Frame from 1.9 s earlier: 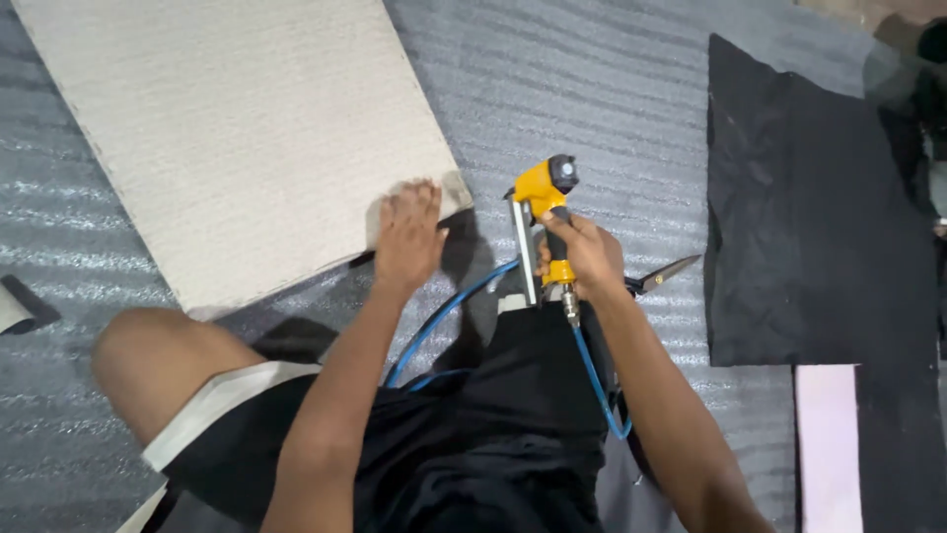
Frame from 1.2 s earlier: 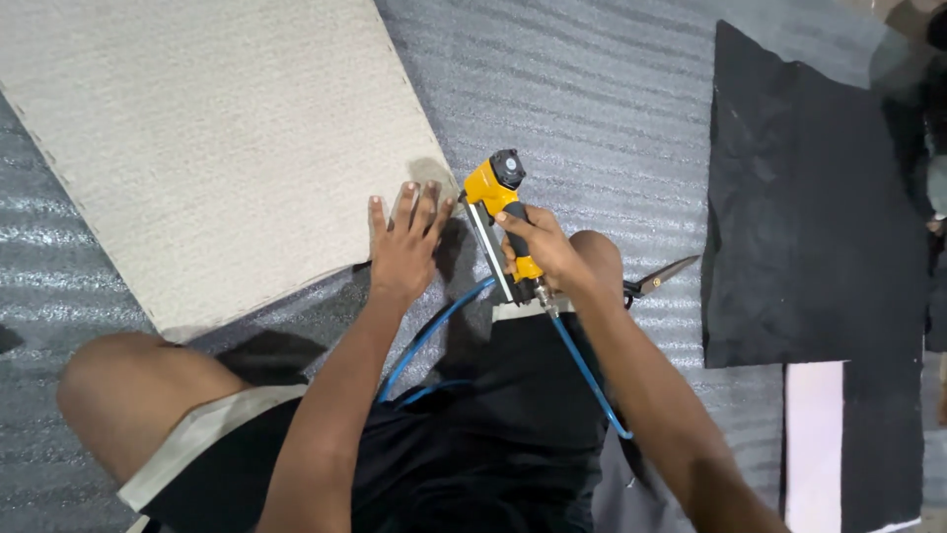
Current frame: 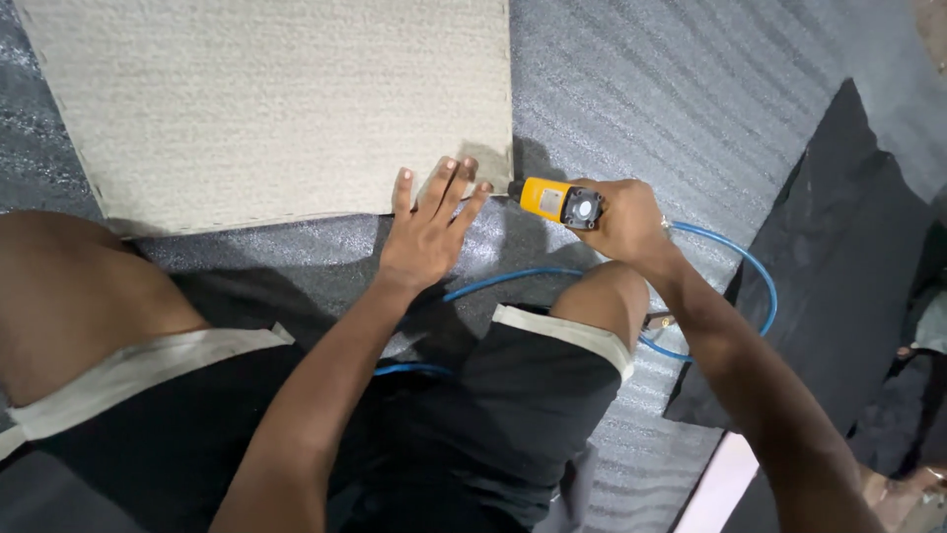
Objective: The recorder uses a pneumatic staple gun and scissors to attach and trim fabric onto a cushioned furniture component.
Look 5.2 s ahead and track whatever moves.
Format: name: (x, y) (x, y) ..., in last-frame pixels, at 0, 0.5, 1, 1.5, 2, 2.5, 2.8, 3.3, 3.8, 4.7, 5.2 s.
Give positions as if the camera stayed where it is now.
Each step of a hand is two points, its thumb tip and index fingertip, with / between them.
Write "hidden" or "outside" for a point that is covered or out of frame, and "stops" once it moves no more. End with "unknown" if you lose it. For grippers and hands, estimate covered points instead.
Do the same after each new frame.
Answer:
yellow pneumatic staple gun: (559, 203) (562, 208) (572, 173) (583, 210) (542, 228) (541, 227) (537, 225) (575, 263) (548, 259) (539, 253) (537, 245)
left hand: (454, 221)/(482, 182) (457, 222)/(486, 182) (464, 219)/(485, 181) (457, 220)/(485, 175) (459, 218)/(491, 179) (456, 219)/(494, 179) (466, 220)/(494, 177) (447, 192)/(451, 177) (461, 212)/(463, 203) (464, 214)/(461, 206) (463, 230)/(469, 223)
right hand: (564, 217)/(562, 188) (577, 218)/(567, 189) (570, 203)/(585, 184) (583, 184)/(578, 210) (532, 214)/(530, 219) (525, 211)/(521, 216) (520, 209)/(520, 217) (566, 244)/(565, 252) (534, 243)/(532, 244) (523, 239)/(522, 241) (519, 232)/(521, 238)

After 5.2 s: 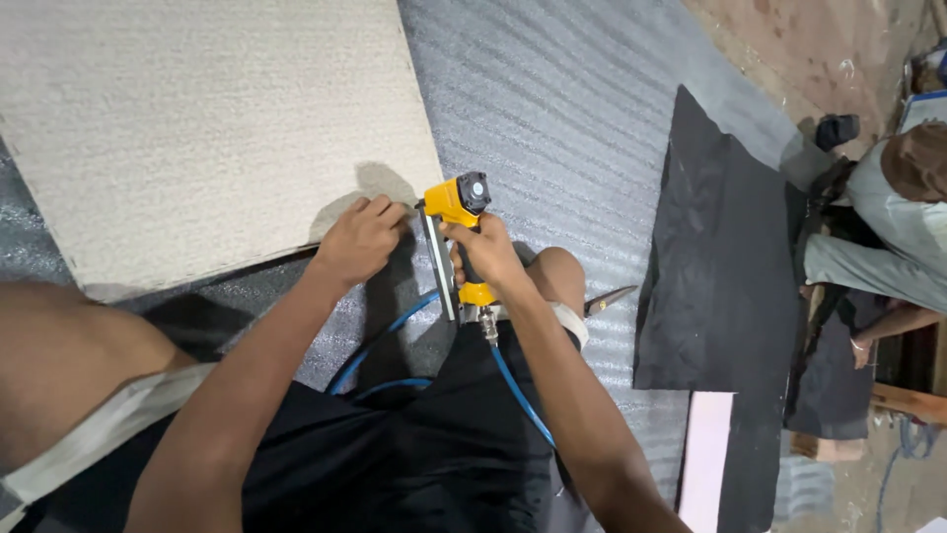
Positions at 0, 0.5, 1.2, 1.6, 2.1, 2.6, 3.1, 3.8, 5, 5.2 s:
yellow pneumatic staple gun: (460, 235) (451, 239) (439, 245) (429, 253) (424, 254) (413, 259) (417, 256) (399, 264) (387, 259) (381, 258)
left hand: (392, 239)/(397, 232) (396, 238)/(398, 232) (325, 252)/(328, 239) (348, 251)/(348, 239) (352, 249)/(350, 245) (355, 253)/(354, 245) (343, 251)/(343, 244) (327, 267)/(321, 261) (305, 254)/(303, 249) (303, 258)/(299, 252)
right hand: (441, 227)/(445, 233) (434, 232)/(435, 241) (418, 231)/(419, 235) (409, 239)/(411, 248) (405, 240)/(406, 245) (396, 246)/(395, 251) (406, 243)/(403, 252) (385, 253)/(380, 254) (374, 246)/(371, 256) (368, 244)/(365, 255)

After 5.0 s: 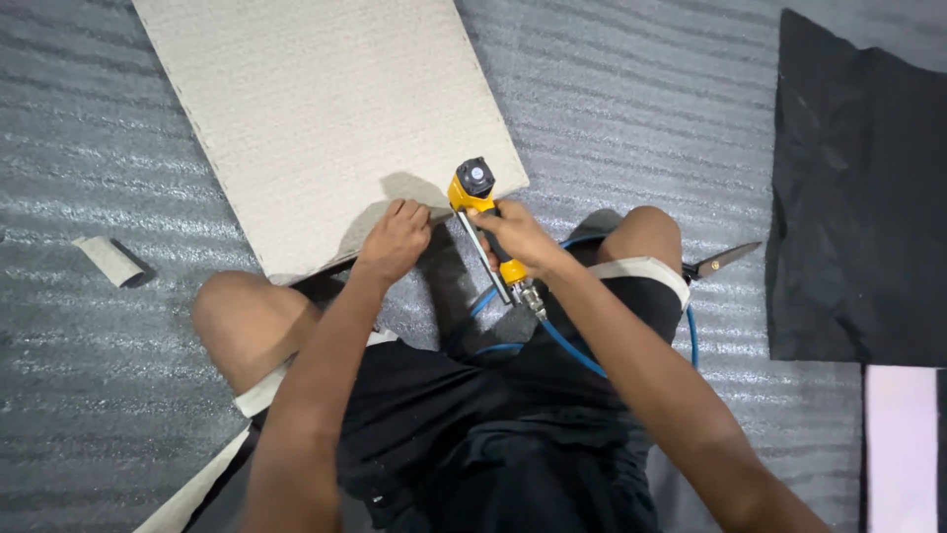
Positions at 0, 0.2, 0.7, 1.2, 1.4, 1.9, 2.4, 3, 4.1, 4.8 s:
yellow pneumatic staple gun: (482, 222) (478, 222) (472, 227) (473, 226) (469, 227) (460, 231) (458, 231) (454, 235) (444, 240) (443, 234)
left hand: (422, 234)/(421, 231) (421, 237)/(418, 234) (420, 235)/(419, 233) (405, 232)/(405, 222) (410, 236)/(407, 230) (409, 242)/(404, 237) (404, 230)/(404, 224) (387, 235)/(389, 217) (398, 228)/(405, 213) (342, 184)/(341, 183)
right hand: (471, 211)/(470, 222) (466, 211)/(465, 223) (456, 213)/(463, 233) (461, 207)/(465, 225) (453, 212)/(454, 226) (441, 217)/(447, 234) (439, 216)/(440, 228) (437, 216)/(439, 230) (428, 219)/(431, 232) (427, 218)/(430, 230)

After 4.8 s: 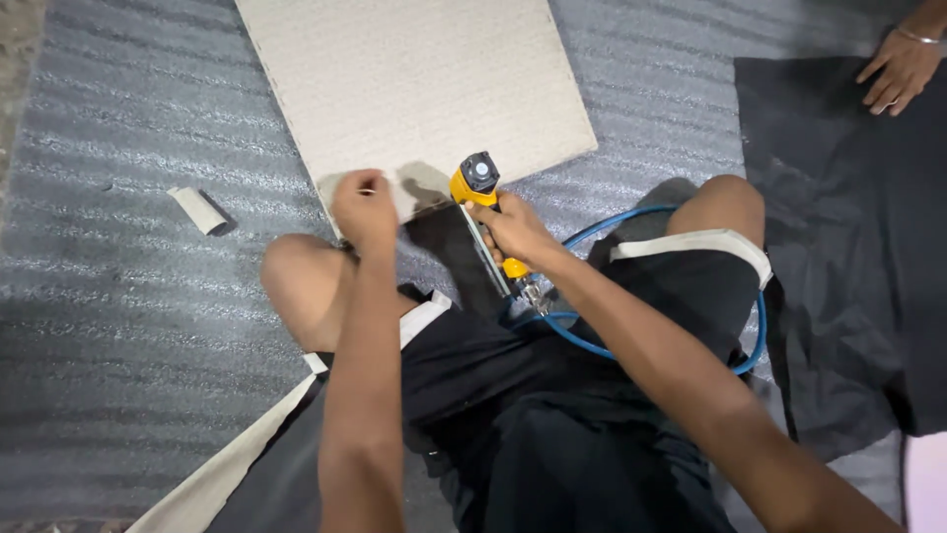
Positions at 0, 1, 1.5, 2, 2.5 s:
yellow pneumatic staple gun: (485, 216) (624, 145) (627, 78) (592, 104) (592, 104)
beige upholstered panel: (414, 89) (419, 89) (421, 54) (438, 67) (427, 38)
left hand: (383, 180)/(382, 179) (337, 197)/(309, 205) (328, 203)/(306, 221) (320, 189)/(335, 217) (337, 198)/(328, 218)
right hand: (467, 205)/(469, 218) (603, 153)/(614, 144) (625, 110)/(637, 75) (547, 166)/(575, 130) (546, 176)/(586, 138)

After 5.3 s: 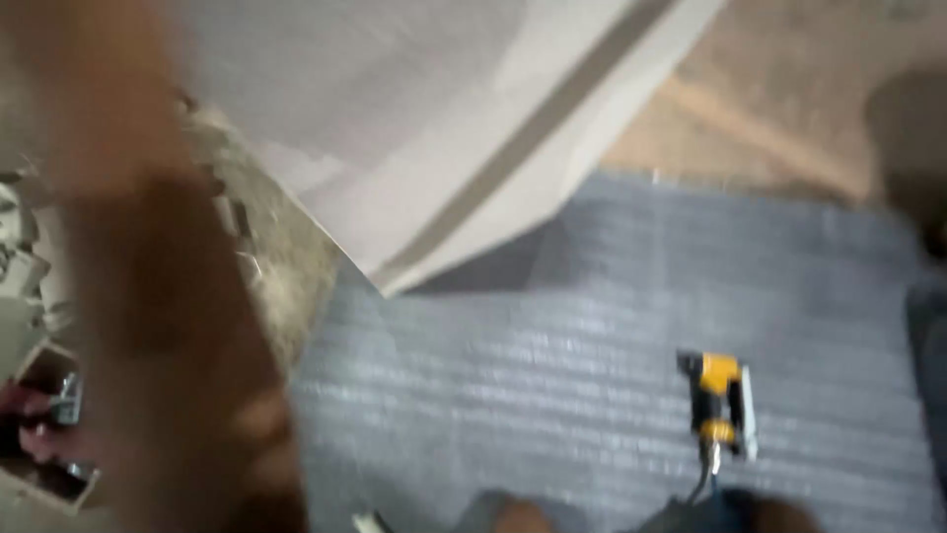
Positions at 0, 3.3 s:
beige upholstered panel: (429, 96) (289, 460)
right hand: (802, 26)/(828, 0) (507, 411)/(503, 366)

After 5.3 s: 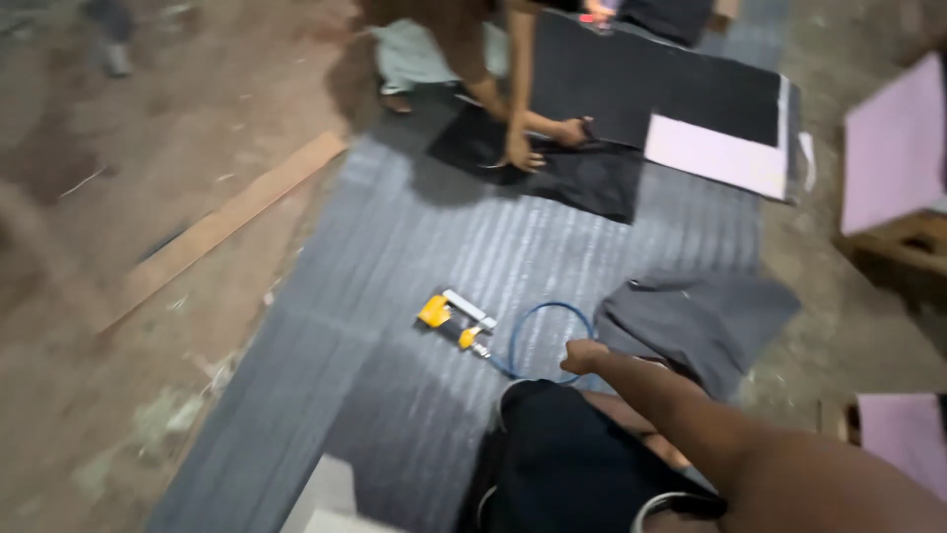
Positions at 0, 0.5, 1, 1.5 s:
yellow pneumatic staple gun: (454, 320) (454, 320) (601, 362) (608, 373)
beige upholstered panel: hidden hidden (390, 395) (384, 366)
right hand: (560, 366)/(568, 352) (565, 380)/(563, 375) (607, 394)/(613, 396) (613, 388)/(630, 384)

